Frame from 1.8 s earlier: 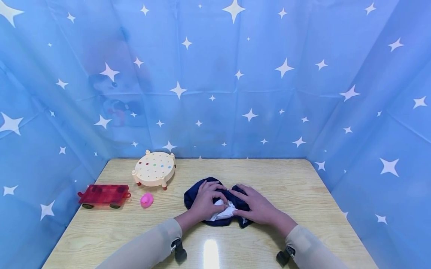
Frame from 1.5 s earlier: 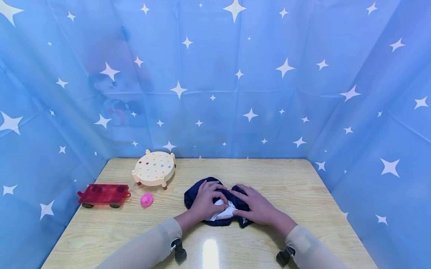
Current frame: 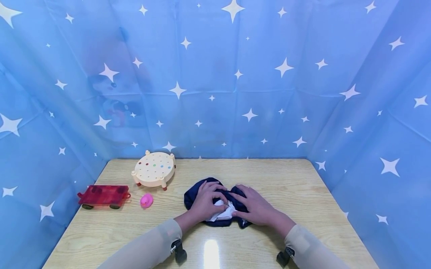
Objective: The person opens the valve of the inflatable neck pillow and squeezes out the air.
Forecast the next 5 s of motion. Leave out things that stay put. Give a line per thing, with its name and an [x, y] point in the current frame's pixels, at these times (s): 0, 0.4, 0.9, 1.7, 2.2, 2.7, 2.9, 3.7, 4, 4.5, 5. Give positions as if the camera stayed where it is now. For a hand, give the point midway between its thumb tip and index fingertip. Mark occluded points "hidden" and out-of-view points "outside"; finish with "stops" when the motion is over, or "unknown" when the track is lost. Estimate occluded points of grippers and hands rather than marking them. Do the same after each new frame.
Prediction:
left hand: [232, 207] [232, 207] [232, 206] [232, 207] [232, 207] [229, 200] [225, 195] [230, 205] stops

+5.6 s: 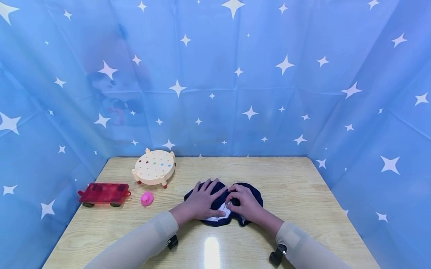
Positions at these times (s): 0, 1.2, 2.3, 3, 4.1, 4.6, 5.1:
left hand: [231, 201] [231, 201] [233, 198] [234, 199] [220, 185] [212, 189] [200, 183]
right hand: [232, 205] [232, 205] [233, 206] [233, 206] [245, 187] [250, 187] [268, 185]

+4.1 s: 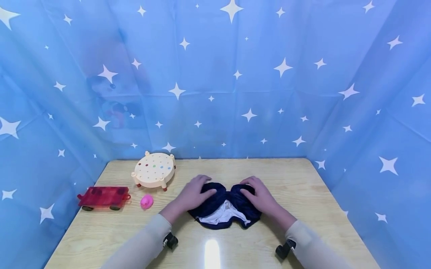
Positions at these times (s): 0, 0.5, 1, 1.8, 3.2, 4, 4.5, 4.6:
navy inflatable neck pillow: [226, 203] [226, 204] [225, 200] [228, 203] [224, 202] [224, 200] [223, 195] [223, 193]
left hand: [220, 187] [212, 190] [200, 185] [215, 197] [215, 203] [214, 180] [235, 220] [234, 221]
right hand: [245, 189] [250, 189] [268, 186] [255, 190] [254, 204] [244, 220] [249, 169] [251, 170]

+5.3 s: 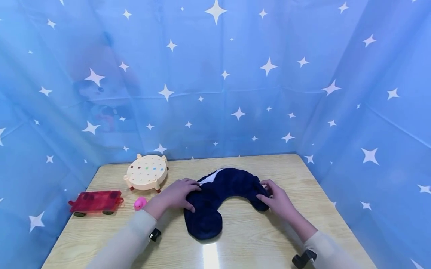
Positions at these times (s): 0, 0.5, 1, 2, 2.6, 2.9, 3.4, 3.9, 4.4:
navy inflatable neck pillow: [224, 185] [224, 186] [224, 185] [222, 185] [218, 183] [218, 183] [218, 182] [215, 177] [215, 176]
left hand: [203, 200] [202, 190] [214, 199] [215, 197] [209, 194] [202, 194] [213, 193] [208, 187] [207, 188]
right hand: [264, 190] [265, 196] [246, 195] [240, 191] [237, 187] [237, 187] [233, 188] [233, 181] [233, 181]

